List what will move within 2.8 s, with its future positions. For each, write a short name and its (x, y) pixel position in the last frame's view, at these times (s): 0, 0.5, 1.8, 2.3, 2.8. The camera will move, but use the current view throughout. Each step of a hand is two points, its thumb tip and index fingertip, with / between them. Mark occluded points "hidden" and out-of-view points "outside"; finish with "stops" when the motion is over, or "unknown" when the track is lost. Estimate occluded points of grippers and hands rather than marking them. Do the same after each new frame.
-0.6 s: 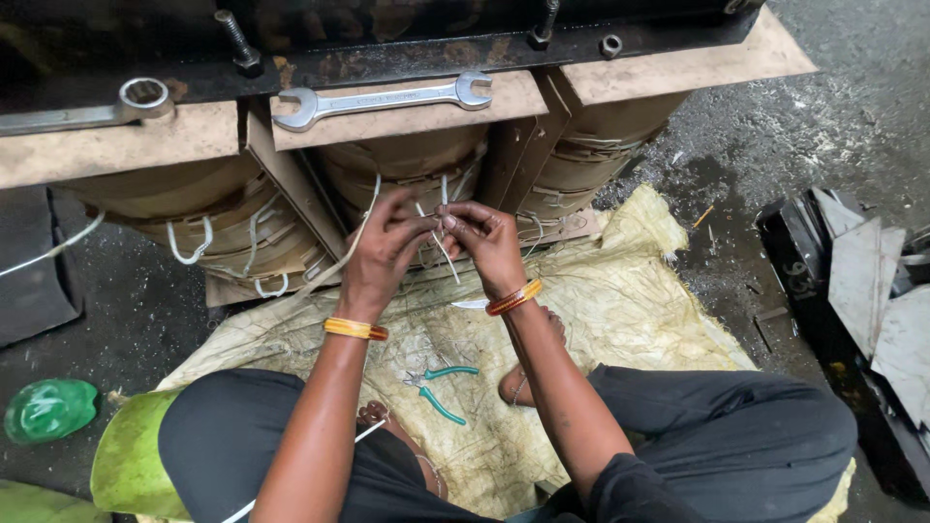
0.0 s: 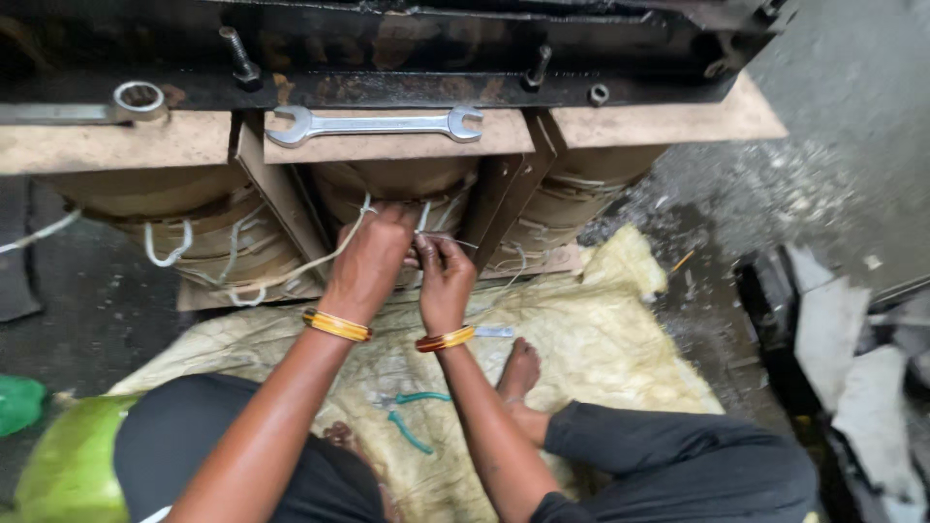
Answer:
thin cream-sleeved wire with bare end: (349, 244) (333, 229) (339, 226) stops
left hand: (406, 240)/(410, 217) (414, 225)/(420, 213) (419, 227)/(428, 215) stops
right hand: (422, 240)/(414, 239) (436, 230)/(424, 236) (436, 238)/(429, 239) (439, 250)/(449, 241) (454, 237)/(439, 242)

